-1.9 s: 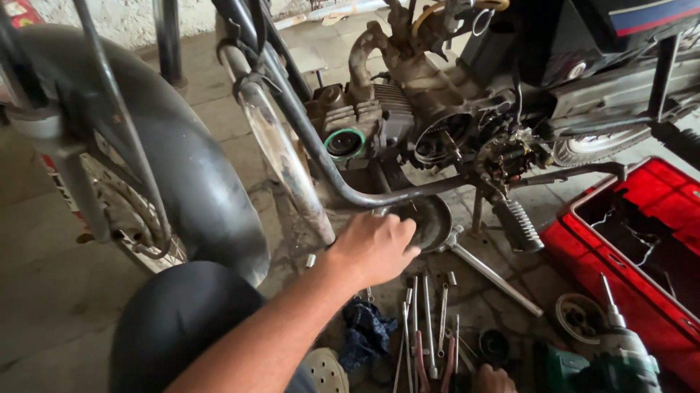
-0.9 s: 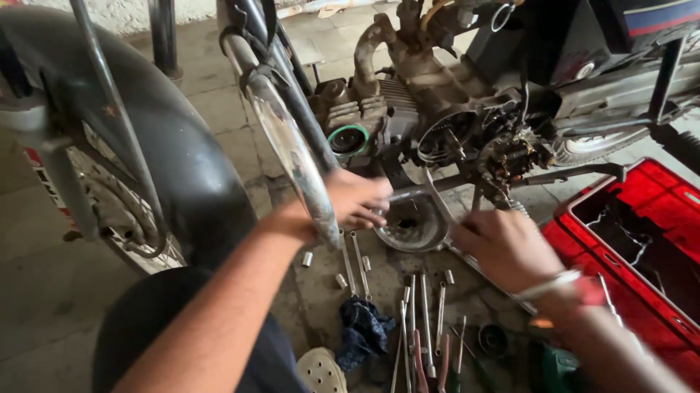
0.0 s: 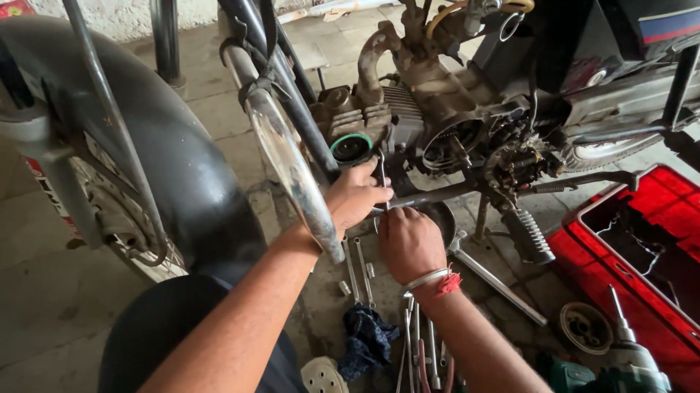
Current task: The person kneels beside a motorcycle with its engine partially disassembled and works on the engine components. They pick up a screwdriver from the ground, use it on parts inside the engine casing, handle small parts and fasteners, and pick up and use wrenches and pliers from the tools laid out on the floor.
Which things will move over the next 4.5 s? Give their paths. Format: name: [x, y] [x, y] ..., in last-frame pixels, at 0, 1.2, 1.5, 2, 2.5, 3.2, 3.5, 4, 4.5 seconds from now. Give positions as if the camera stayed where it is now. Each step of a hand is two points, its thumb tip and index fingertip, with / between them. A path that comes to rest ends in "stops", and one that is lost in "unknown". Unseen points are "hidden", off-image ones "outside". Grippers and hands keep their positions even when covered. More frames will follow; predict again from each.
steel open-end wrench: [384, 183] [384, 176] [381, 164] [384, 167] [383, 163] [381, 160] [384, 159] [404, 167] [425, 176]
left hand: [390, 192]/[382, 158] [398, 182]/[377, 158] [396, 171]/[379, 161] [412, 169]/[371, 180] [406, 171]/[374, 178] [415, 188]/[386, 188] [416, 180]/[393, 187] [411, 132]/[424, 179] [421, 190]/[425, 179]
right hand: [383, 215]/[390, 221] [383, 194]/[381, 200] [379, 189]/[380, 188] [380, 201]/[383, 191] [367, 208]/[374, 193] [367, 197]/[376, 185] [371, 196]/[377, 181] [404, 181]/[409, 178] [424, 196]/[431, 194]

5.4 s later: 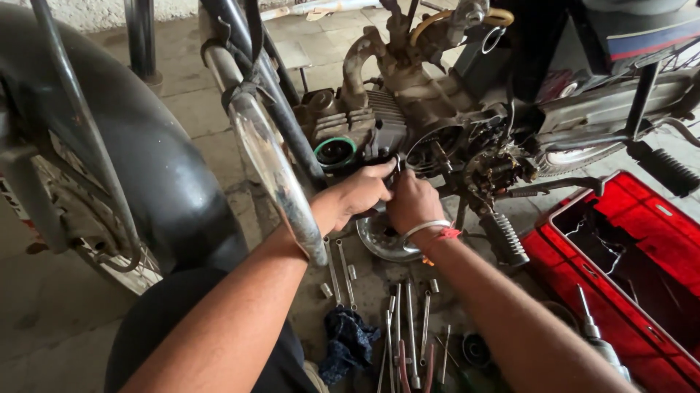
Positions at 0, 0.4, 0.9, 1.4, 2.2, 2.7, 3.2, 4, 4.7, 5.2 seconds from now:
left hand: [390, 195]/[394, 161] [409, 169]/[409, 184] [403, 159]/[391, 170] [412, 198]/[402, 193] [398, 176]/[385, 165] [401, 170]/[389, 166] [390, 159]/[393, 175] [380, 162]/[391, 166] [383, 163]/[391, 170] [384, 161]/[390, 174]
right hand: [396, 192]/[403, 182] [391, 189]/[390, 184] [381, 198]/[389, 187] [388, 197]/[393, 190] [383, 188]/[387, 190] [396, 183]/[399, 187] [391, 181]/[398, 181] [382, 186]/[386, 190] [379, 180]/[387, 186] [376, 185]/[387, 189]

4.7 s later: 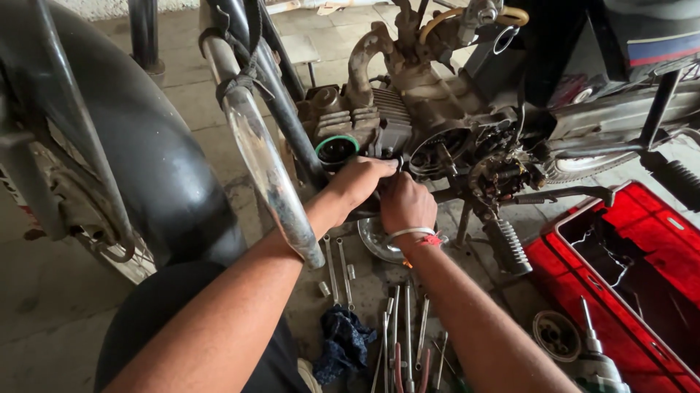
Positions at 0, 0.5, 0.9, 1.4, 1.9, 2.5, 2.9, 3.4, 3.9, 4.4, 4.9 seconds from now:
steel open-end wrench: [399, 167] [400, 165] [401, 167] [402, 169] [399, 163] [401, 182] [403, 170] [418, 163] [403, 169] [405, 158] [405, 169]
right hand: [387, 181]/[395, 187] [384, 186]/[395, 190] [401, 174]/[407, 175] [391, 184]/[396, 188] [398, 180]/[408, 187] [396, 195]/[403, 202] [396, 177]/[402, 187] [438, 160]/[440, 163] [399, 177]/[407, 186] [408, 160]/[419, 169] [404, 180]/[415, 184]

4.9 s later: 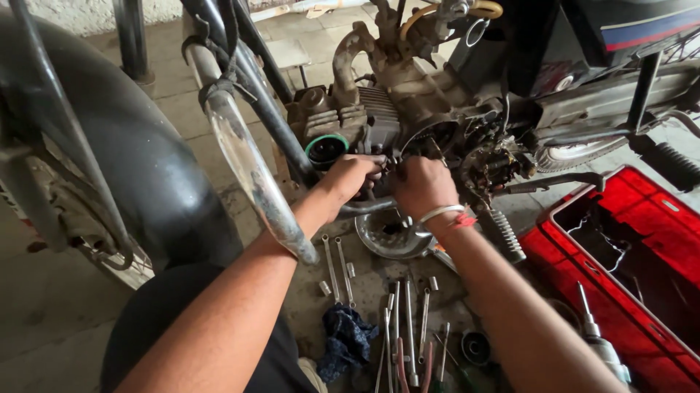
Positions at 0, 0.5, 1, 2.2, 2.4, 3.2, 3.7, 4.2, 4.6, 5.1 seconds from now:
steel open-end wrench: [394, 165] [390, 163] [376, 173] [374, 146] [362, 161] [360, 139] [361, 161] [368, 156] [350, 222] [344, 230]
left hand: [379, 161]/[390, 167] [375, 166]/[382, 175] [366, 174]/[374, 182] [346, 158]/[353, 158] [347, 157]/[356, 161] [346, 158]/[352, 165] [350, 152]/[356, 163] [364, 143]/[365, 171] [351, 167]/[336, 189] [338, 208]/[339, 210]
right hand: [393, 175]/[404, 179] [392, 170]/[407, 175] [377, 183]/[385, 181] [377, 139]/[398, 151] [358, 177]/[372, 171] [371, 139]/[384, 139] [353, 173]/[370, 172] [369, 169]/[376, 168] [363, 174]/[369, 162] [357, 165]/[361, 155]

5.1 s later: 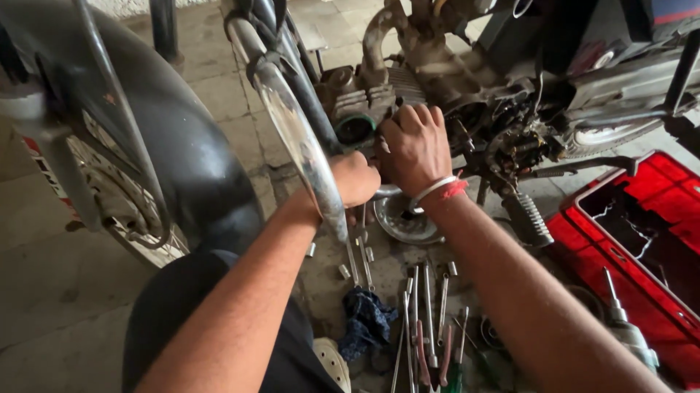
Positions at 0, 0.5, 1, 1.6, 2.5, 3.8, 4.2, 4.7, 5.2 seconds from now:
steel open-end wrench: [364, 210] [359, 218] [380, 224] hidden hidden hidden hidden hidden hidden
green-handled screwdriver: [460, 349] [460, 349] [460, 349] [460, 349] [466, 360] [507, 221] [506, 225] [497, 179] [421, 120]
left hand: [359, 188]/[359, 190] [367, 186]/[372, 205] [387, 196]/[387, 211] [402, 202]/[395, 210] [369, 199]/[336, 214] [403, 226]/[405, 221] [402, 236]/[403, 228] [419, 193]/[421, 180] [298, 129]/[304, 128]
right hand: [379, 143]/[384, 133] [373, 150]/[380, 134] [406, 192]/[403, 175] [457, 384]/[462, 386] [437, 332]/[445, 324] [447, 241]/[443, 233] [427, 256]/[435, 247] [433, 227]/[443, 210] [384, 123]/[391, 111]

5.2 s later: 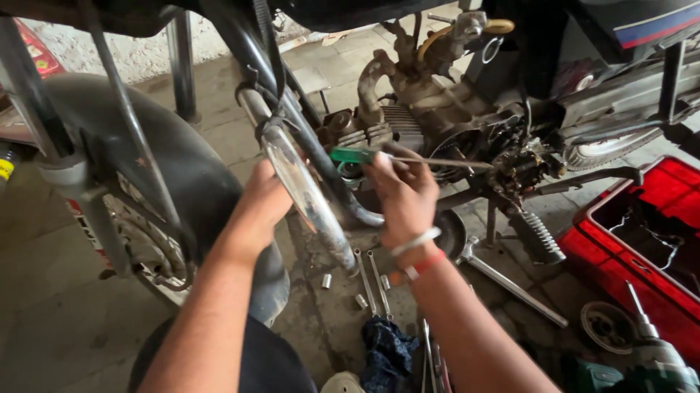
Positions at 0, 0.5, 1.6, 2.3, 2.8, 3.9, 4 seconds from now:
green-handled screwdriver: [407, 160] [319, 173] [310, 180] [314, 181] stops
left hand: [303, 170]/[310, 168] [269, 172]/[274, 176] [269, 191]/[264, 183] [269, 166]/[256, 187] [278, 200]/[251, 189] [270, 211]/[249, 185] [265, 201]/[252, 186]
right hand: [381, 158]/[388, 145] [360, 155]/[355, 168] [360, 166]/[356, 172] [305, 263]/[297, 260] [298, 201]/[301, 198] [295, 196]/[300, 187] [303, 196]/[302, 177]

